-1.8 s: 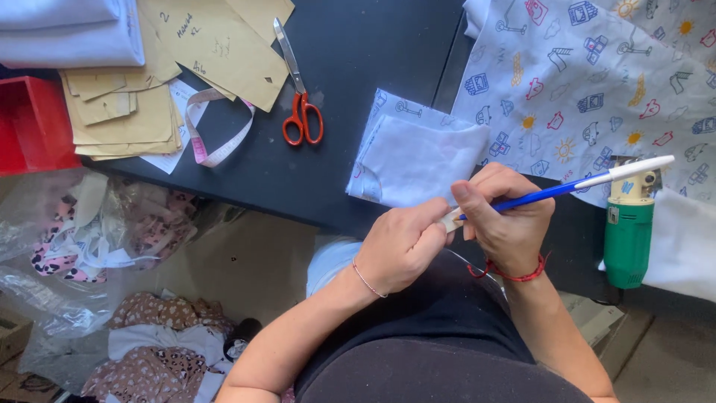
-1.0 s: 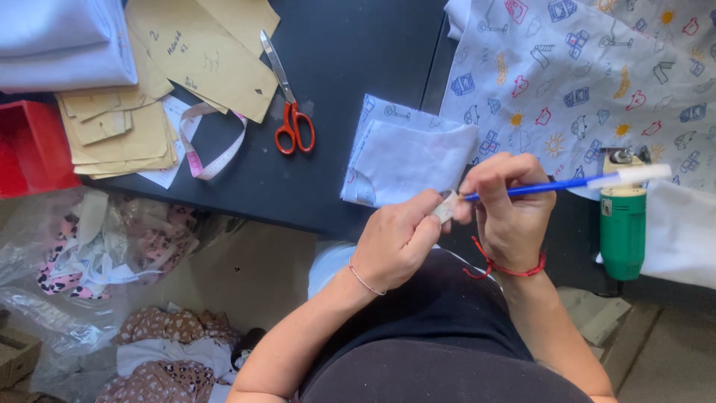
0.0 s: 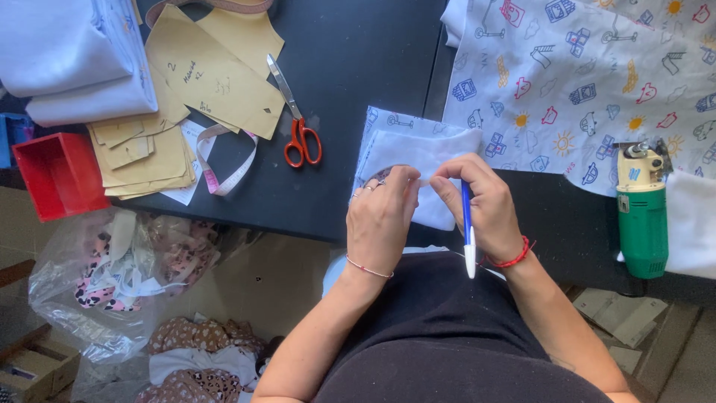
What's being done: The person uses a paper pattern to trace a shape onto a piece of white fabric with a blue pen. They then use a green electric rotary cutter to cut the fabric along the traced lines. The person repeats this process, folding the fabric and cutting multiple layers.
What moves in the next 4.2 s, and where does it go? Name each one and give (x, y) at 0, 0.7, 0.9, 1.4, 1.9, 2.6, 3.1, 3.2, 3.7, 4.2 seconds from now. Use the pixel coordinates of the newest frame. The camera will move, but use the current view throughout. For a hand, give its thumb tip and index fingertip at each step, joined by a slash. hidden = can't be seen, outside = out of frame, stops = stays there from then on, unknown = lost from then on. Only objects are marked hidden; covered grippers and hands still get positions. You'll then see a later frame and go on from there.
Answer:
blue pen with white cap: (468, 227) (402, 191) (396, 176) (482, 177) (416, 192) (370, 135) (359, 151) (359, 151) (359, 151) (321, 131)
roll of masking tape: (384, 180) (266, 163) (270, 169) stops
small folded bundle of cut fabric: (418, 159) (411, 167) (409, 168) (397, 166) (22, 5) (41, 3) (61, 18) stops
green electric rotary cutter: (642, 213) (642, 213) (642, 213) (642, 213) (642, 213) (642, 213) (642, 213) (642, 213) (650, 195) (435, 194)
left hand: (413, 187)/(414, 176) (291, 174)/(282, 152) (337, 185)/(327, 169) (358, 189)/(341, 182) outside outside (218, 149)/(207, 103) (303, 175)/(319, 150) (439, 193)/(454, 177) (326, 182)/(324, 152)
right hand: (432, 180)/(432, 182) (403, 178)/(407, 173) (407, 162)/(408, 153) (449, 157)/(455, 155) (391, 186)/(392, 170) (374, 164)/(377, 172) (396, 175)/(402, 152) (454, 170)/(465, 148) (615, 228)/(671, 198) (446, 231)/(457, 186)

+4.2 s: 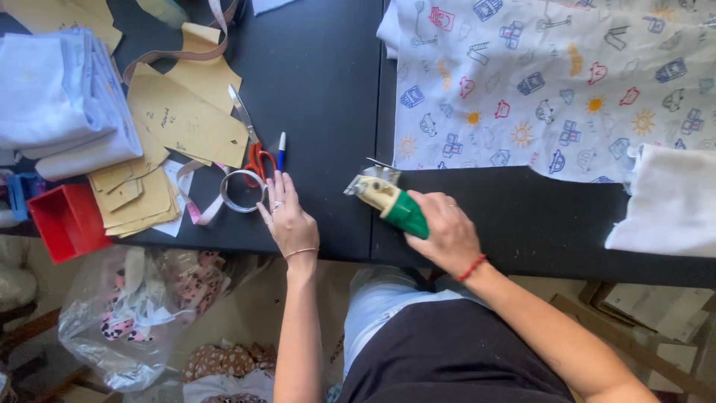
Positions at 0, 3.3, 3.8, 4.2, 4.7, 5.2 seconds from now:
blue pen with white cap: (281, 157) (291, 194) stops
green electric rotary cutter: (392, 203) (337, 198) stops
large white fabric: (668, 204) (644, 178) (641, 130) (636, 124) (609, 121) (619, 140)
left hand: (292, 203)/(285, 175) (420, 108)/(410, 110) (438, 32)/(438, 46) (438, 33)/(433, 51) (449, 0)/(441, 11) (422, 147)/(411, 157)

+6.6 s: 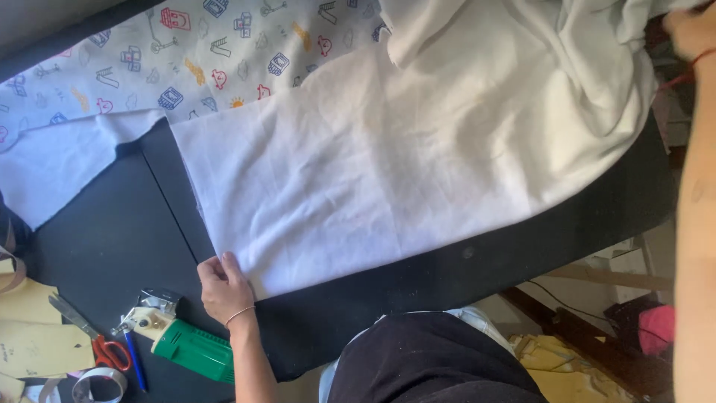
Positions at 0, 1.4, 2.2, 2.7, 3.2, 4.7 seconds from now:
large white fabric: (403, 162) (397, 157) (381, 165) (379, 164) (396, 155) (332, 145)
left hand: (224, 256)/(224, 265) (208, 188)/(202, 178) (333, 195)/(304, 164) (255, 331)/(259, 307) (240, 309)/(249, 297) (225, 233)/(183, 220)
right hand: (668, 16)/(683, 21) (458, 126)/(457, 117) (338, 155)/(336, 124) (490, 241)/(482, 213) (567, 174)/(548, 176) (336, 173)/(330, 151)

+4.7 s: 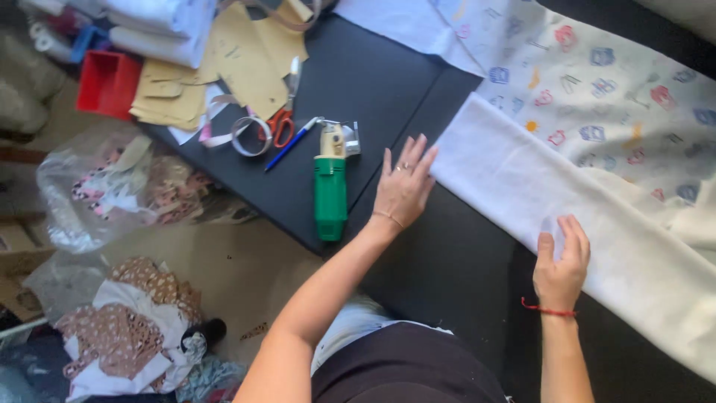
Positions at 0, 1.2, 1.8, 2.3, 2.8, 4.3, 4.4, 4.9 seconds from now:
small folded bundle of cut fabric: (157, 9) outside outside outside outside outside stops
stack of folded white fabric: (162, 36) (135, 27) (160, 32) (182, 17) outside outside stops
large white fabric: (571, 218) (427, 148) stops
tan paper bodice pattern: hidden hidden hidden hidden hidden (160, 15) (169, 2) (155, 29)
bunch of tan paper patterns: (170, 92) (170, 92) (170, 92) (170, 92) (170, 92) (178, 28) (191, 6) (221, 15)
left hand: (433, 179)/(436, 147) outside/(121, 41) outside/(140, 33) outside outside (156, 63)/(142, 21) (164, 69)/(160, 28) (137, 65)/(141, 54)
right hand: (545, 234)/(561, 219) (233, 143)/(238, 131) (225, 136)/(229, 127) (215, 130)/(219, 125) (222, 129)/(225, 124) (179, 28)/(201, 36) (157, 8)/(199, 7) (186, 53)/(208, 29)

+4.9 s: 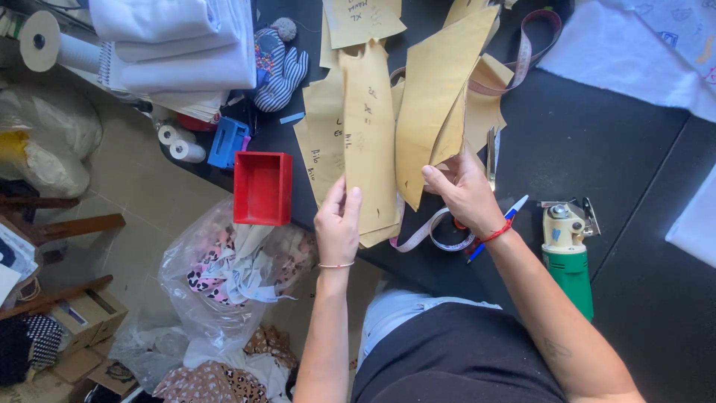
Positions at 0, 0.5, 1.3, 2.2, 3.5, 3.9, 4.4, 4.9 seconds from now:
blue pen with white cap: (501, 225) (501, 225) (501, 225) (501, 225) (501, 225) (501, 225) (501, 225) (502, 244)
tan paper bodice pattern: (369, 140) (356, 136) (531, 214) outside outside outside stops
bunch of tan paper patterns: (439, 106) (433, 116) (425, 143) stops
white and pink measuring tape: (409, 235) (409, 235) (409, 235) (409, 235) (409, 235) (409, 235) (401, 246) (442, 212)
left hand: (356, 189)/(349, 170) (331, 190)/(319, 179) (517, 298)/(537, 296) outside outside outside (459, 225)/(464, 215) (455, 221)/(442, 218)
right hand: (423, 168)/(433, 130) (432, 175)/(435, 157) (632, 215)/(620, 190) outside outside outside (645, 284)/(638, 279) (477, 257)/(487, 250)

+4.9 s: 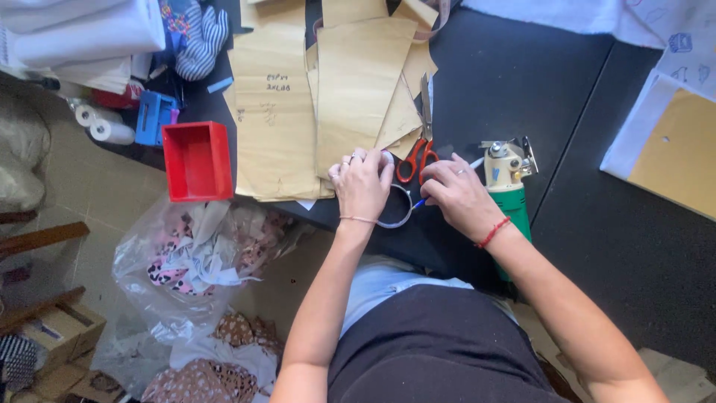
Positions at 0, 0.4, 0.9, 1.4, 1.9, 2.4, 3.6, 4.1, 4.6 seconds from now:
blue pen with white cap: (444, 187) (453, 186) (556, 240) (501, 225) (587, 232) (679, 148) (667, 136) outside outside
tan paper bodice pattern: (679, 151) (679, 151) (679, 151) (679, 151) (679, 151) (679, 151) outside outside (701, 181)
white and pink measuring tape: (385, 162) (401, 179) (347, 214) (394, 182) (411, 185) (457, 210) (479, 199) stops
left hand: (393, 167)/(381, 166) (398, 166)/(403, 120) (278, 165)/(266, 118) (371, 173)/(342, 130) (499, 228)/(494, 217) (640, 136)/(635, 132) (641, 125)/(625, 125) (633, 121)/(632, 124) (635, 123)/(633, 126)
right hand: (419, 200)/(428, 193) (429, 216)/(429, 178) (526, 254)/(530, 250) (488, 230)/(485, 222) (580, 226)/(565, 209) (663, 143)/(670, 139) (651, 134)/(662, 137) outside outside

